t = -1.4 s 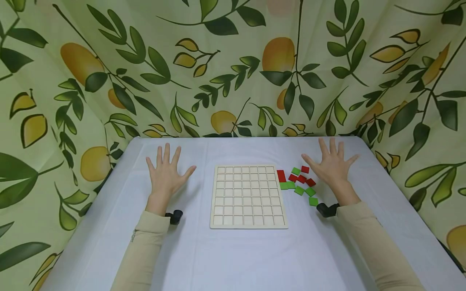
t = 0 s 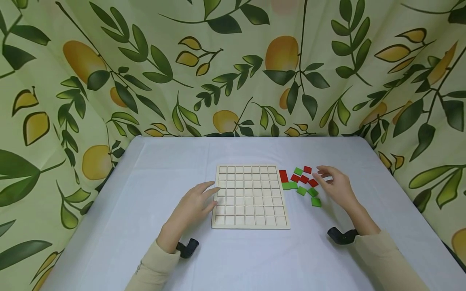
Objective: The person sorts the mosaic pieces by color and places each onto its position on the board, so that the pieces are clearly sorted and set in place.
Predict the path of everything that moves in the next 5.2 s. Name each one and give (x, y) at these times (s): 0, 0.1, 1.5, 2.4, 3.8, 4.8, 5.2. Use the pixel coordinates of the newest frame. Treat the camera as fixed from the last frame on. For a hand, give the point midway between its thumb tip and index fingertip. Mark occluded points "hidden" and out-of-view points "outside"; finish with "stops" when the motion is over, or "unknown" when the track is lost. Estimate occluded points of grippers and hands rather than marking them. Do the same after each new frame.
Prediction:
green square mosaic tile: (316, 202) (316, 202) (315, 202) (311, 199) (286, 189) (270, 185) (264, 183)
left hand: (219, 196) (221, 199) (235, 222) stops
right hand: (320, 172) (320, 174) (324, 206) (320, 204) (294, 193) (277, 188) (271, 186)

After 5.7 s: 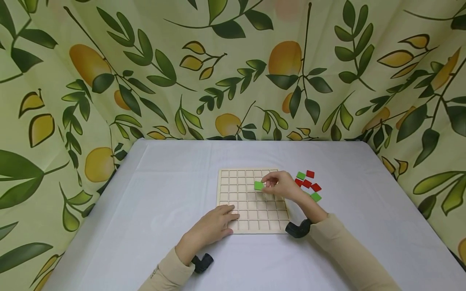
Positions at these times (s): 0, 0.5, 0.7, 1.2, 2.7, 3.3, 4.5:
green square mosaic tile: (258, 186) (254, 185) (251, 185) (247, 183) (232, 180) (227, 180) (225, 181)
right hand: (265, 189) (259, 188) (257, 187) (253, 186) (236, 183) (231, 182) (228, 182)

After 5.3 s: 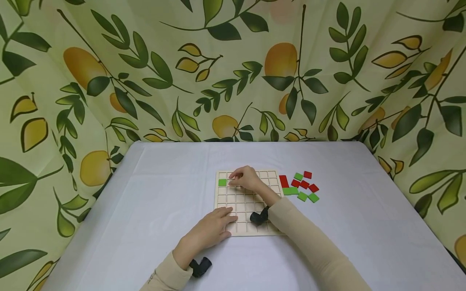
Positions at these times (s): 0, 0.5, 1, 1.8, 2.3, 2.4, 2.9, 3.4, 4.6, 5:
right hand: (230, 183) (235, 184) (241, 186) (253, 189) (262, 188) (263, 188) (274, 189) (288, 192) (312, 197) (317, 199)

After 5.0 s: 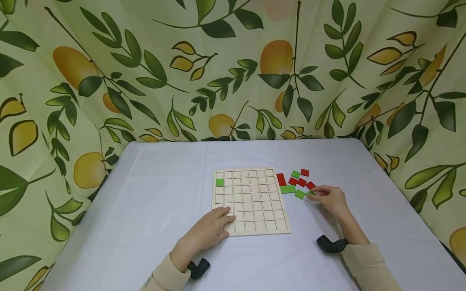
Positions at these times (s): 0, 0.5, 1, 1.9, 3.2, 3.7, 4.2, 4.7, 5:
green square mosaic tile: (309, 194) (310, 195) (311, 195) (310, 195) (295, 192) (287, 191) (280, 188) (273, 187) (270, 188)
right hand: (315, 196) (317, 199) (318, 200) (317, 199) (300, 195) (292, 194) (285, 192) (278, 190) (275, 190)

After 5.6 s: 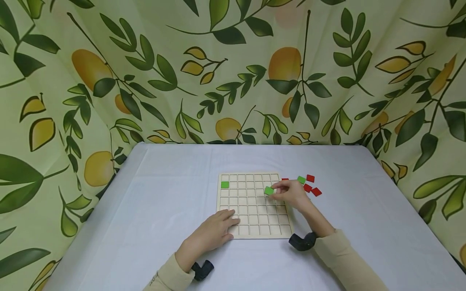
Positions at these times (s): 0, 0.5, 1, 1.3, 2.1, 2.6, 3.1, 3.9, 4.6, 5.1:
green square mosaic tile: (269, 191) (262, 192) (258, 193) (253, 194) (245, 189) (243, 186) (237, 185) (234, 184) stops
right hand: (274, 194) (266, 194) (262, 196) (258, 197) (249, 192) (246, 189) (241, 187) (237, 185) stops

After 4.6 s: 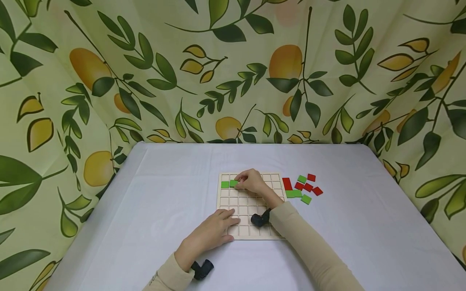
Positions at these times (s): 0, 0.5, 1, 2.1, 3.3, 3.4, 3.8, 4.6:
right hand: (237, 185) (236, 185) (237, 185) (245, 185) (263, 185) (266, 185) (273, 183) (288, 180)

